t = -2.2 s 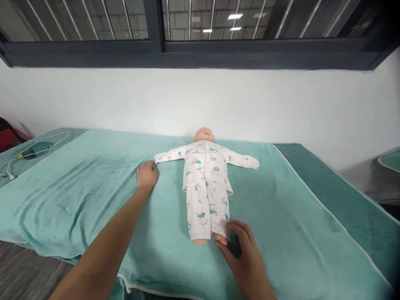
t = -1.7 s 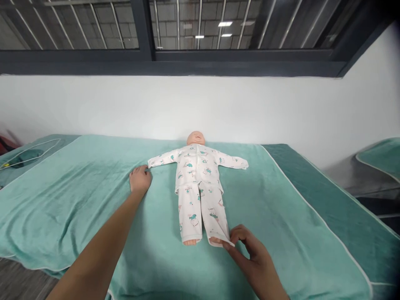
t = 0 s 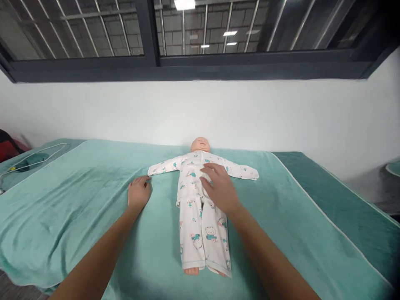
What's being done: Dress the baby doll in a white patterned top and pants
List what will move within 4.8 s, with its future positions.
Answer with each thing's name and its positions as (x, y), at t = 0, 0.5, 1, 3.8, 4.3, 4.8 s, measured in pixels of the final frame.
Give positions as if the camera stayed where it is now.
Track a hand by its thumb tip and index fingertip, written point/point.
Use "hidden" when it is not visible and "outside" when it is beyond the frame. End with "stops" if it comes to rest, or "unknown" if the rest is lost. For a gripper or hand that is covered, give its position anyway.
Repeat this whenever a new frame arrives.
right hand: (204, 176)/(199, 171) (200, 161)/(197, 153) (197, 171)/(195, 160) (253, 235)/(247, 233) outside/(229, 250) (205, 250)/(203, 224)

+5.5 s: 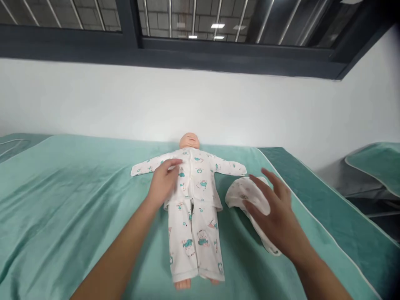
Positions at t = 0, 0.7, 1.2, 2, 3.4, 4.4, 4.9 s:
cream garment bundle with green print: (249, 204) (252, 188) stops
left hand: (179, 165)/(183, 162) (189, 152)/(193, 148) (188, 153)/(195, 148) (188, 152)/(195, 149) (189, 152)/(194, 151) (192, 159)/(192, 160) (190, 160)/(191, 160)
right hand: (244, 200)/(246, 179) (198, 152)/(194, 149) (198, 153)/(193, 146) (198, 153)/(196, 148) unknown

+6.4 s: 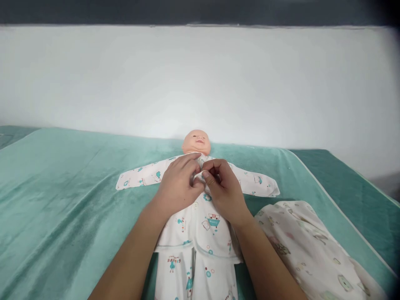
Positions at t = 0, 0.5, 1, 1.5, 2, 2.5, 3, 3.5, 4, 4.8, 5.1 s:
white top with teal pattern: (197, 208) (197, 207) (198, 210) (196, 212) (195, 213) (195, 212) (196, 211) (196, 210) (233, 212) (243, 217) (241, 229)
left hand: (194, 179)/(199, 176) (201, 178)/(202, 186) (199, 207)/(194, 206) (193, 200)/(192, 202) (189, 199)/(195, 201) (191, 193)/(202, 192) (197, 200)/(195, 203) (198, 197)/(183, 196) (166, 181)/(157, 181) (133, 212)/(140, 198) (169, 170)/(178, 160)
right hand: (206, 171)/(205, 171) (213, 166)/(216, 165) (216, 165)/(221, 162) (202, 177)/(198, 182) (197, 190)/(205, 199) (203, 188)/(198, 187) (208, 180)/(205, 180) (207, 185)/(203, 185) (236, 174)/(234, 177) (257, 205)/(248, 186) (219, 164)/(212, 159)

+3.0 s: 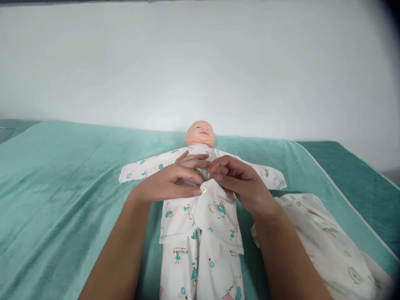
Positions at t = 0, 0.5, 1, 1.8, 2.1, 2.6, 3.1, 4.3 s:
baby doll: (201, 203) (201, 203) (201, 203) (201, 203) (201, 203) (201, 203) (201, 203) (215, 203)
white top with teal pattern: (201, 203) (201, 203) (239, 204) (249, 209) (247, 221) (245, 207) (161, 196) (173, 191)
left hand: (203, 193)/(200, 196) (203, 189)/(188, 189) (169, 174)/(161, 173) (137, 204)/(144, 191) (173, 162)/(182, 153) (156, 159)/(164, 153) (157, 164)/(164, 154) (148, 160)/(155, 154)
right hand: (214, 172)/(211, 172) (214, 176)/(209, 177) (243, 166)/(241, 169) (264, 198)/(255, 178) (224, 156)/(217, 151) (242, 152)/(240, 149) (169, 163)/(166, 157) (186, 154)/(188, 150)

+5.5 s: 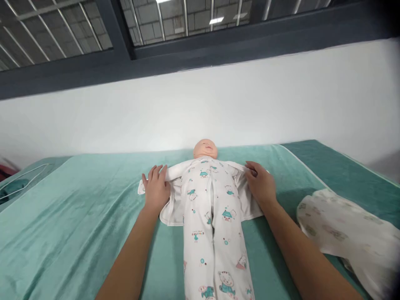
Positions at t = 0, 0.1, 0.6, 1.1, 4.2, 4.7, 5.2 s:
baby doll: (209, 192) (209, 192) (209, 192) (204, 191) (197, 190) stops
left hand: (163, 182)/(167, 167) (181, 179)/(191, 167) (232, 179)/(232, 177) (225, 175)/(228, 170) (173, 175)/(176, 173) stops
right hand: (250, 172)/(246, 164) (241, 170)/(239, 163) (244, 174)/(237, 167) (250, 173)/(243, 165) unknown

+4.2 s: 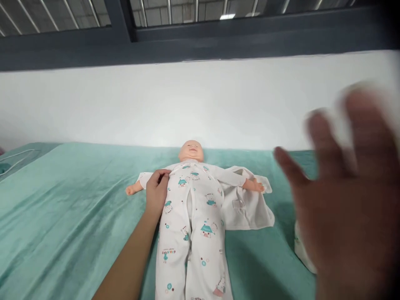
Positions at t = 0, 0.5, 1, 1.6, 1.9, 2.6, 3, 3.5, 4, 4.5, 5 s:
white pants with teal pattern: (191, 233) (191, 233) (191, 233) (193, 243) (195, 250) (197, 254) (197, 258) (201, 237) (199, 244) (197, 236) (197, 248)
left hand: (167, 173)/(170, 172) (168, 174)/(170, 173) (168, 174)/(171, 172) (182, 179)/(178, 170) (180, 178)/(176, 184) (169, 183)/(163, 198) (173, 212)/(166, 210) (171, 199)/(172, 196) (179, 229)/(168, 222) (170, 223)/(169, 222) (179, 260)/(168, 250)

